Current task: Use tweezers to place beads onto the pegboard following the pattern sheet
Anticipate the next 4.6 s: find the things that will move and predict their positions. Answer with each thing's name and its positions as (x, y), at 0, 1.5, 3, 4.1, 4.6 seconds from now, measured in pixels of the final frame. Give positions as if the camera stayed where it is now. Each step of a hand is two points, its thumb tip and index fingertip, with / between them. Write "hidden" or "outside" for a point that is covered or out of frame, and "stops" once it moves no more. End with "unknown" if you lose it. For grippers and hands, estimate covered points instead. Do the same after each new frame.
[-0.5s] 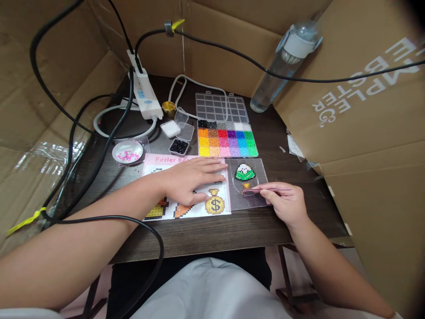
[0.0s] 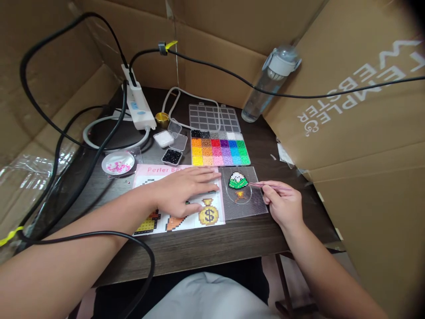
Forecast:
pink tweezers: (269, 186) (264, 163) (278, 154) (274, 151) (272, 151)
right hand: (262, 184)/(260, 183) (262, 160)/(259, 164) (272, 148)/(272, 150) (268, 154)/(270, 149) (266, 152)/(268, 149)

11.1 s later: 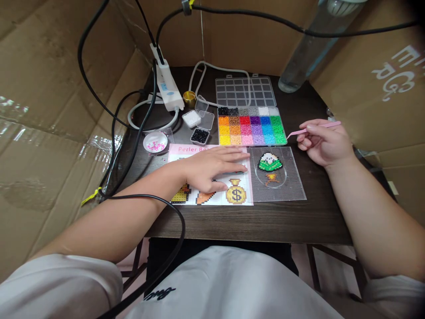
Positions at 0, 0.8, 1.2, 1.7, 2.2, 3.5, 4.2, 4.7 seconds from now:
pink tweezers: (313, 128) (314, 128) (312, 126) (277, 96) (252, 111) (251, 114) (284, 94) (304, 170)
left hand: (227, 190)/(246, 172) (227, 190)/(246, 172) (225, 191)/(244, 172) (218, 192)/(242, 171) (219, 191)/(243, 172) (219, 192)/(243, 172) (223, 191)/(244, 172) (226, 188)/(246, 171)
right hand: (302, 127)/(303, 127) (302, 126)/(302, 126) (305, 124)/(303, 125) (256, 97)/(259, 101) (240, 110)/(241, 115) (238, 112)/(239, 117) (268, 91)/(269, 99) (289, 173)/(289, 174)

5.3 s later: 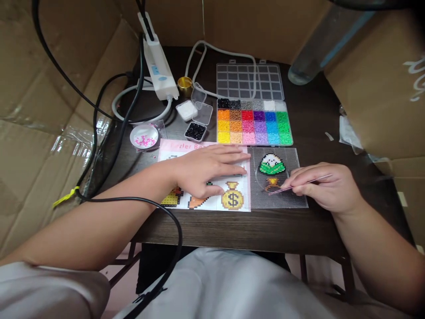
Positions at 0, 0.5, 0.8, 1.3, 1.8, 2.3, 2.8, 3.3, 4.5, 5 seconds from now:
pink tweezers: (300, 184) (299, 184) (298, 183) (297, 183) (298, 183) (298, 184) (314, 165) (256, 105) stops
right hand: (288, 189)/(290, 188) (289, 190)/(288, 188) (287, 189)/(287, 188) (285, 189)/(286, 187) (287, 187)/(287, 186) (284, 187)/(284, 186) (302, 166)/(301, 163) (241, 100)/(242, 106) stops

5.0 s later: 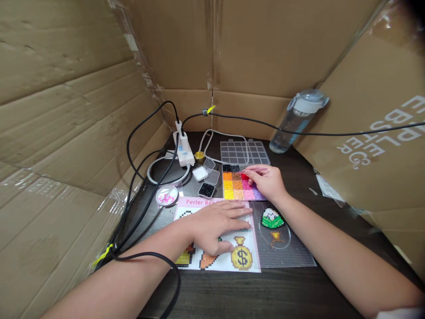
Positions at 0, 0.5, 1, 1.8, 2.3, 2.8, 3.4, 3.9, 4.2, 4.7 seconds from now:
pink tweezers: (253, 171) (255, 170) (316, 236) (310, 254) (310, 253) (295, 181) (253, 172) stops
right hand: (244, 170)/(244, 172) (247, 168)/(247, 169) (305, 233)/(302, 232) (297, 250)/(293, 248) (298, 250)/(294, 247) (281, 182)/(281, 181) (242, 171)/(243, 172) stops

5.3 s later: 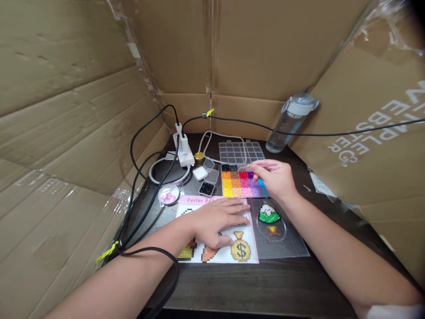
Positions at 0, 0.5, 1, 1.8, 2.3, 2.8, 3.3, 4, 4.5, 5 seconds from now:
pink tweezers: (258, 167) (310, 224) (306, 244) (305, 244) (305, 244) (305, 244) (305, 244) (307, 177) (305, 183) (302, 185)
right hand: (248, 164)/(248, 166) (299, 222)/(297, 222) (293, 241)/(290, 239) (293, 242)/(290, 239) (293, 242)/(290, 238) (293, 241)/(290, 239) (293, 241)/(289, 240) (297, 172)/(297, 177) (294, 178)/(296, 182) (290, 182)/(289, 183)

